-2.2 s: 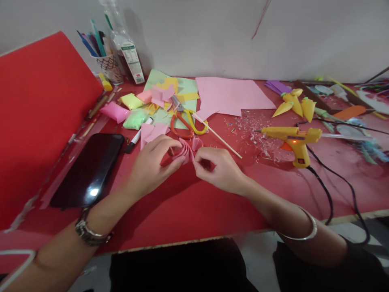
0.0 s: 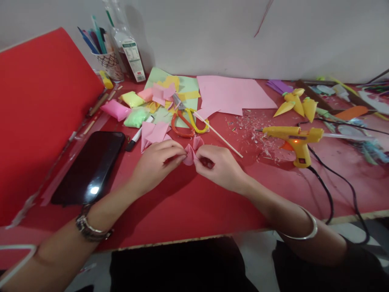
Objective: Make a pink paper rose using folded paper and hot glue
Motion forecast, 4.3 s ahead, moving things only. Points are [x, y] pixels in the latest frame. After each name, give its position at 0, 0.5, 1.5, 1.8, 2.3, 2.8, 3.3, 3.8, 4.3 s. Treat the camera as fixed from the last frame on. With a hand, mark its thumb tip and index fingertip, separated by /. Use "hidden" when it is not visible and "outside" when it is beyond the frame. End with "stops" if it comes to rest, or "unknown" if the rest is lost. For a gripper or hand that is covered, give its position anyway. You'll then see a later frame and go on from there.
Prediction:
left hand: [184, 154]/[185, 160] [184, 156]/[185, 160] [182, 162]/[185, 163] [180, 160]/[184, 160] [182, 163]/[180, 162] [187, 167]/[180, 161] [190, 173]/[178, 160] [180, 155]/[173, 160] [182, 156]/[182, 159]
right hand: [198, 162]/[203, 168] [198, 163]/[202, 168] [199, 163]/[200, 164] [203, 161]/[192, 152] [193, 170]/[190, 171] [194, 168]/[192, 167] [196, 167]/[195, 169] [194, 159]/[199, 165] [203, 150]/[201, 154]

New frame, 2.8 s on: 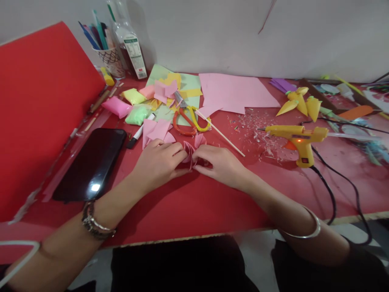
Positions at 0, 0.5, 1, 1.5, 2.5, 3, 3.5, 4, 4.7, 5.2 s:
left hand: [188, 166]/[181, 159] [192, 171]/[180, 159] [182, 153]/[174, 158] [184, 154]/[183, 157] [186, 158]/[189, 161] [187, 160]/[190, 164] [186, 158]/[189, 163] [186, 159]/[189, 164] [186, 161]/[189, 165] [187, 164]/[190, 170]
right hand: [196, 166]/[194, 165] [197, 165]/[196, 167] [196, 158]/[201, 163] [205, 148]/[203, 152] [192, 161]/[190, 151] [193, 166]/[189, 150] [191, 165]/[189, 151] [194, 165]/[189, 152] [197, 160]/[191, 152] [193, 166]/[188, 152]

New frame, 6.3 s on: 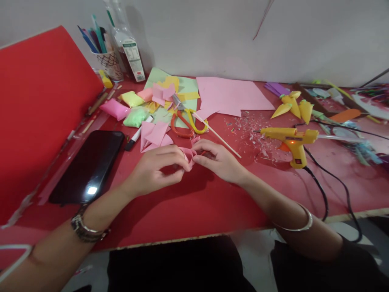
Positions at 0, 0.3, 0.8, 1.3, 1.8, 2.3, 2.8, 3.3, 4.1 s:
bunch of curled pink paper petals: [188, 157] [189, 156] [188, 150] [186, 141] [191, 169] [189, 168] [190, 154] [200, 141] [208, 146]
left hand: [183, 167]/[188, 173] [183, 166]/[188, 170] [180, 159]/[186, 143] [176, 149]/[180, 131] [176, 157]/[187, 140] [177, 155]/[184, 141] [175, 152]/[182, 140] [177, 152]/[181, 141] [194, 151]/[196, 147]
right hand: [191, 158]/[190, 158] [193, 156]/[191, 157] [194, 153]/[191, 149] [205, 144]/[203, 139] [203, 155]/[195, 147] [198, 166]/[190, 166] [191, 165]/[196, 156] [212, 137]/[213, 139] [218, 139]/[215, 139]

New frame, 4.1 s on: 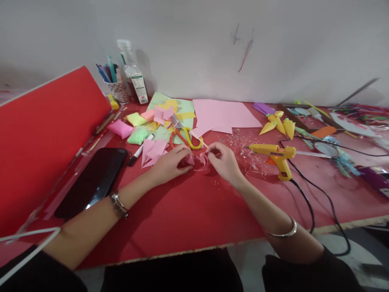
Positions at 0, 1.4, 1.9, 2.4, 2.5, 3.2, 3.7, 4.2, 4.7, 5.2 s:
bunch of curled pink paper petals: [202, 161] [192, 171] [192, 172] [192, 174] [192, 174] [192, 174] [185, 171] [186, 175] [186, 173] [188, 168]
folded pink paper petal: [190, 160] [186, 169] hidden hidden hidden hidden [201, 158] [192, 154] stops
left hand: [191, 165]/[192, 162] [185, 178]/[179, 176] [185, 179]/[184, 175] [187, 176]/[185, 175] [187, 175]/[186, 175] [184, 173]/[186, 177] [178, 168]/[182, 173] [181, 172]/[182, 175] [180, 172]/[183, 174] [182, 177]/[180, 174]
right hand: [211, 154]/[208, 155] [202, 165]/[201, 167] [199, 166]/[196, 168] [200, 166]/[195, 169] [199, 167]/[195, 169] [199, 167]/[195, 169] [209, 157]/[200, 156] [192, 181]/[185, 172] [189, 183]/[186, 175] [191, 180]/[189, 171]

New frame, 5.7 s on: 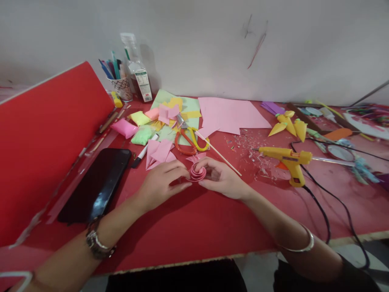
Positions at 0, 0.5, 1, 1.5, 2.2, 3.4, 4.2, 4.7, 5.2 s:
yellow hot glue gun: [289, 158] [289, 158] [289, 158] [296, 150] [250, 150] [247, 149] [241, 150] [234, 150] [229, 152]
left hand: [193, 181]/[189, 181] [183, 173]/[183, 176] [178, 174]/[181, 179] [178, 173]/[181, 178] [180, 176]/[184, 178] [179, 175]/[184, 178] [180, 175]/[184, 179] stops
right hand: [199, 184]/[196, 174] [208, 172]/[206, 155] [294, 175]/[309, 174] [292, 163]/[295, 164] [250, 168]/[252, 161] [254, 166]/[256, 164] [249, 164]/[247, 160] [243, 163]/[237, 154] [240, 162]/[235, 156]

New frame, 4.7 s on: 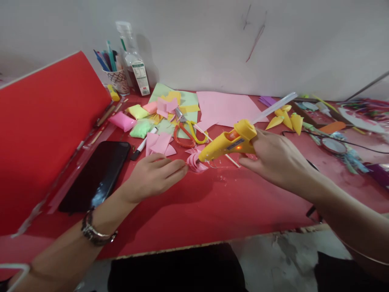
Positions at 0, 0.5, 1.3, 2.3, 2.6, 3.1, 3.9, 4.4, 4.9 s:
yellow hot glue gun: [232, 141] [227, 143] [258, 134] [250, 143] [248, 143] [245, 143] [246, 143] [251, 145] [260, 150]
left hand: [178, 166]/[185, 169] [179, 166]/[182, 171] [181, 167]/[182, 173] [181, 170]/[181, 177] [181, 170]/[183, 176] [181, 169]/[182, 174] [181, 168]/[182, 172] stops
right hand: [241, 153]/[236, 144] [238, 152]/[234, 146] [250, 149]/[254, 134] [253, 162]/[263, 162] [251, 160]/[263, 161] [250, 159]/[260, 161] [250, 158]/[260, 161] [256, 160]/[268, 162] [263, 166]/[282, 167]

